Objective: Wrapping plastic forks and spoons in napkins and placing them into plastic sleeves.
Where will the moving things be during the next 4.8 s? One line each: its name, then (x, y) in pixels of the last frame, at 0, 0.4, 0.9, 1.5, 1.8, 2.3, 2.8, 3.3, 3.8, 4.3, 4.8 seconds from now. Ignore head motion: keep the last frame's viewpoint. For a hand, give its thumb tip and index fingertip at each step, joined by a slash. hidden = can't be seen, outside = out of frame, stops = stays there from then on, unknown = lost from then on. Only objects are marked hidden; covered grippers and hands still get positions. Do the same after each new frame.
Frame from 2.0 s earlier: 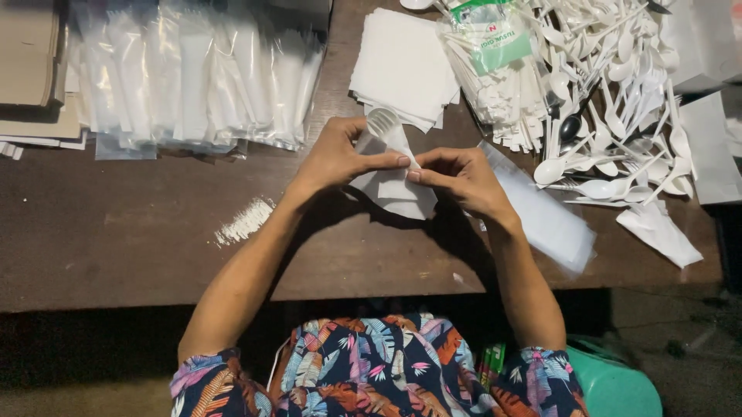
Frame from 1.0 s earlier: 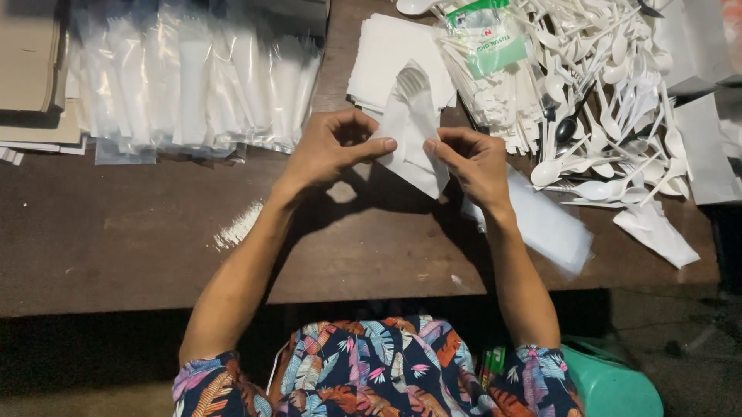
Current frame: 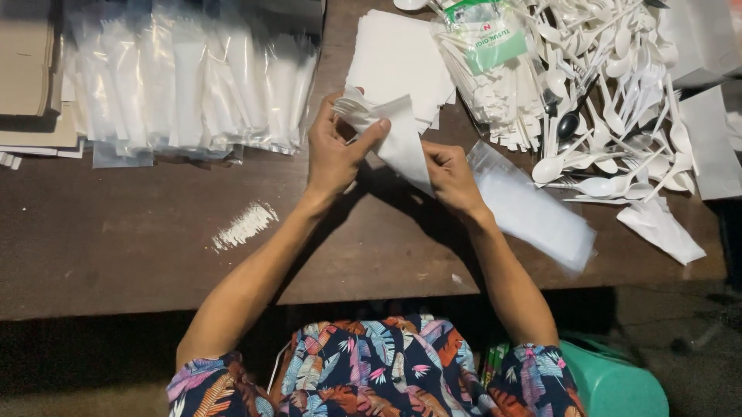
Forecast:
napkin-wrapped plastic fork and spoon: (394, 139) (378, 126) (377, 127) (385, 152) (387, 162) (380, 185) stops
clear plastic sleeve: hidden hidden hidden hidden hidden (520, 201) (519, 200) (530, 204) (480, 122) (433, 136) (463, 117)
left hand: (386, 124)/(355, 95) (374, 113)/(351, 100) (400, 135)/(369, 113) (404, 154)/(379, 114) (388, 145)/(365, 109) (387, 161)/(373, 137) (420, 157)/(417, 133) (496, 162)/(505, 145) (422, 152)/(425, 108) (458, 128)/(453, 120) (450, 106)/(448, 89)
right hand: (405, 150)/(400, 160) (403, 150)/(396, 160) (388, 158)/(399, 114) (389, 169)/(385, 139) (384, 171)/(394, 126) (383, 203)/(389, 182) (492, 171)/(488, 156) (512, 172)/(518, 162) (544, 123)/(543, 118) (463, 139)/(468, 94) (504, 114)/(501, 89)

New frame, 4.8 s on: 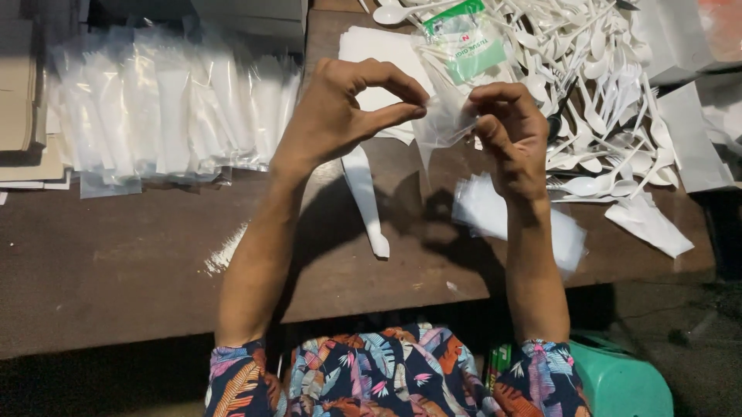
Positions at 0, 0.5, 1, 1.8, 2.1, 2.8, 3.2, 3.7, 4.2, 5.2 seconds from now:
napkin-wrapped plastic fork and spoon: (364, 197) (364, 197) (364, 197) (371, 186) (417, 132) (572, 83) (561, 99) (512, 66) (503, 67) (380, 131)
clear plastic sleeve: (441, 130) (429, 130) (387, 119) (320, 115) (310, 116) (357, 115) (353, 116) (353, 118) (383, 139) (368, 138)
left hand: (429, 118)/(426, 101) (420, 122)/(445, 81) (379, 101)/(395, 56) (334, 85)/(325, 61) (344, 85)/(338, 30) (370, 88)/(371, 41) (371, 69)/(373, 41) (398, 88)/(400, 51) (414, 112)/(418, 88) (415, 110)/(408, 91)
right hand: (483, 122)/(479, 97) (469, 123)/(461, 108) (462, 94)/(470, 93) (350, 178)/(358, 159) (427, 112)/(427, 92) (647, 83)/(681, 50) (605, 104)/(652, 93) (543, 75)/(577, 22) (542, 64)/(570, 12) (426, 107)/(428, 97)

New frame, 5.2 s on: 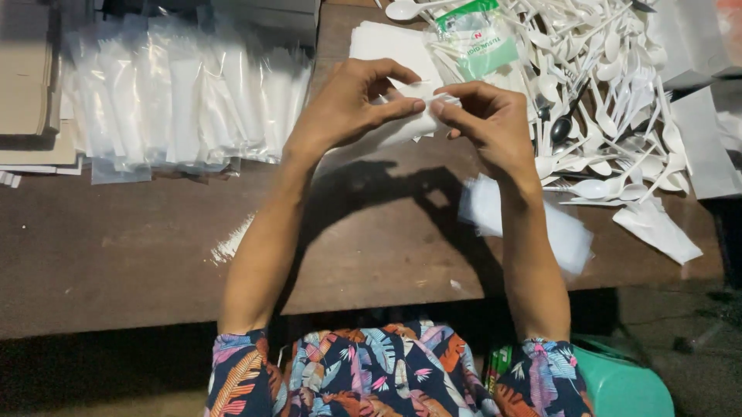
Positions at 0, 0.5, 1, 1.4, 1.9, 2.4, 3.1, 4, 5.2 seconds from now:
napkin-wrapped plastic fork and spoon: (388, 127) (365, 163) (364, 177) (362, 183) (369, 182) (368, 188) (370, 185) (408, 146) (333, 102)
clear plastic sleeve: (377, 133) (356, 164) (355, 175) (356, 180) (362, 180) (362, 186) (363, 183) (402, 144) (326, 101)
paper-wrapped toothpick: hidden hidden hidden (533, 102) (575, 111) (424, 135) hidden (383, 174) (313, 116)
left hand: (425, 107)/(418, 88) (406, 137)/(398, 129) (394, 154)/(386, 147) (394, 170)/(391, 150) (396, 163)/(398, 150) (395, 171)/(398, 147) (398, 156)/(394, 138) (412, 156)/(411, 152) (321, 138)/(318, 141)
right hand: (436, 104)/(438, 95) (412, 145)/(413, 136) (498, 122)/(510, 117) (541, 113)/(544, 106) (609, 110)/(612, 107) (450, 117)/(454, 112) (404, 125)/(407, 126) (419, 91)/(429, 71) (347, 41)/(351, 35)

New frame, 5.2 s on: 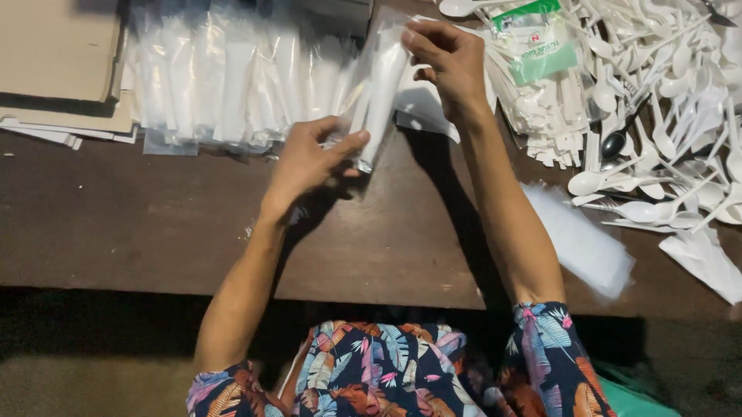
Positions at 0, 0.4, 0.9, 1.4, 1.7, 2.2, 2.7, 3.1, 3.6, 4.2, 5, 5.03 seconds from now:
napkin-wrapped plastic fork and spoon: (383, 98) (206, 54) (149, 67) hidden hidden hidden hidden hidden hidden hidden hidden hidden
clear plastic sleeve: (376, 96) (201, 55) (146, 68) hidden hidden hidden hidden hidden hidden hidden hidden hidden
white paper napkin: hidden hidden hidden (440, 69) (444, 72) (450, 76) (462, 96) (440, 153) (420, 191) (416, 212) stops
left hand: (369, 133)/(364, 135) (197, 91)/(176, 83) (162, 87)/(132, 77) (380, 101)/(374, 87) (418, 105)/(420, 100) (422, 99)/(429, 90) (438, 99)/(437, 70) (418, 185)/(418, 182) (420, 228)/(419, 177) (457, 202)/(469, 158) (586, 93)/(594, 84) (587, 91)/(599, 81)
right hand: (403, 37)/(407, 32) outside/(234, 6) (207, 1)/outside (503, 91)/(502, 76) (469, 134)/(466, 99) (457, 132)/(459, 98) (497, 80)/(485, 71) (502, 187)/(467, 159) (432, 224)/(431, 192) (542, 164)/(539, 147) (621, 98)/(624, 86) (626, 95)/(629, 85)

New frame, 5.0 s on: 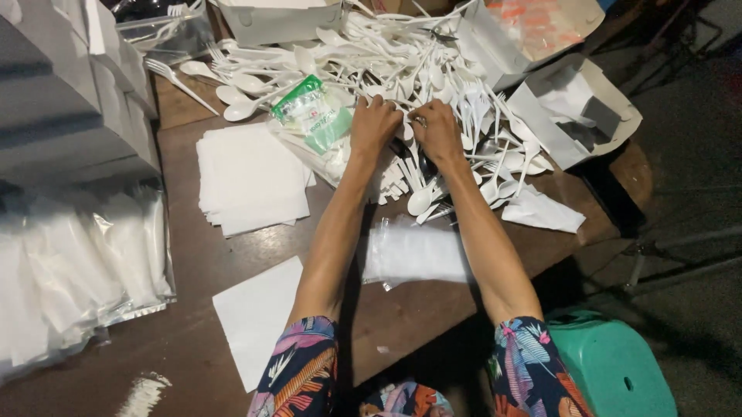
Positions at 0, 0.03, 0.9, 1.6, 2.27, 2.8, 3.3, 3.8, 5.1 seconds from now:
white paper napkin: (262, 319) (262, 319) (262, 319) (262, 319) (262, 319) (262, 319) (262, 319) (274, 323) (278, 326)
white plastic spoon: hidden hidden (334, 171) (236, 246) (246, 250) (262, 278) (275, 316) (281, 306) (260, 304)
white plastic fork: hidden hidden hidden (290, 222) (250, 248) (258, 276) (271, 314) (278, 304) (256, 301)
left hand: (391, 128)/(392, 120) (391, 126)/(394, 116) (341, 191)/(328, 168) (257, 251)/(240, 246) (207, 235)/(231, 231) (216, 269)/(217, 261) (224, 314)/(227, 305) (230, 299)/(228, 290) (234, 301)/(229, 294)
right hand: (412, 125)/(409, 116) (413, 122)/(411, 113) (368, 147)/(354, 141) (276, 201)/(275, 181) (226, 231)/(232, 221) (275, 288)/(276, 276) (295, 266)/(297, 243) (290, 271)/(284, 256) (297, 311)/(286, 313)

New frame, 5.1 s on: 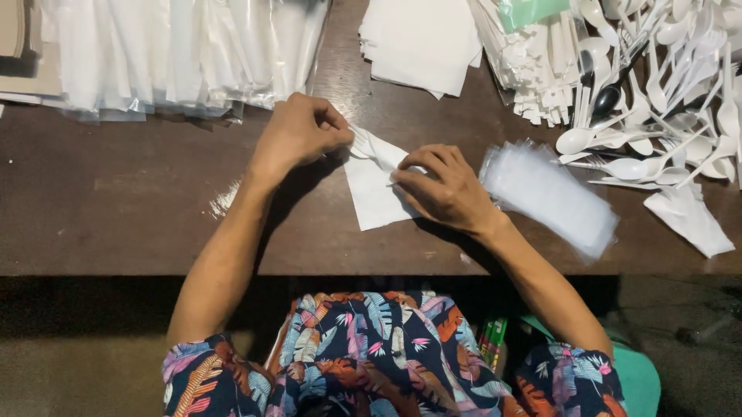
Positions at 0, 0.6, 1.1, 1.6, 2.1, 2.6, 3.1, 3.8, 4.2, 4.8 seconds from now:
white paper napkin: (385, 185) (394, 186) (394, 182) (394, 175) (398, 163) (401, 165) (400, 173) (397, 176) (400, 174) (393, 159)
white plastic spoon: (373, 158) hidden hidden (393, 158) (391, 154) (396, 150) (393, 140) hidden hidden (396, 122)
white plastic fork: (371, 153) hidden hidden (393, 154) (391, 150) (396, 146) (393, 138) hidden hidden (391, 120)
left hand: (351, 142)/(346, 134) (387, 159)/(375, 127) (388, 152)/(370, 135) (375, 143)/(370, 115) (377, 161)/(372, 143) (383, 147)/(373, 139) (382, 143)/(372, 132) (382, 147)/(384, 141) (380, 153)/(380, 148) (405, 144)/(384, 78)
right hand: (403, 182)/(396, 177) (402, 171)/(407, 144) (402, 179)/(409, 151) (423, 176)/(432, 159) (407, 124)/(417, 106) (410, 120)/(416, 114) (413, 139)/(418, 103) (421, 164)/(402, 135) (401, 152)/(404, 131) (411, 141)/(417, 137)

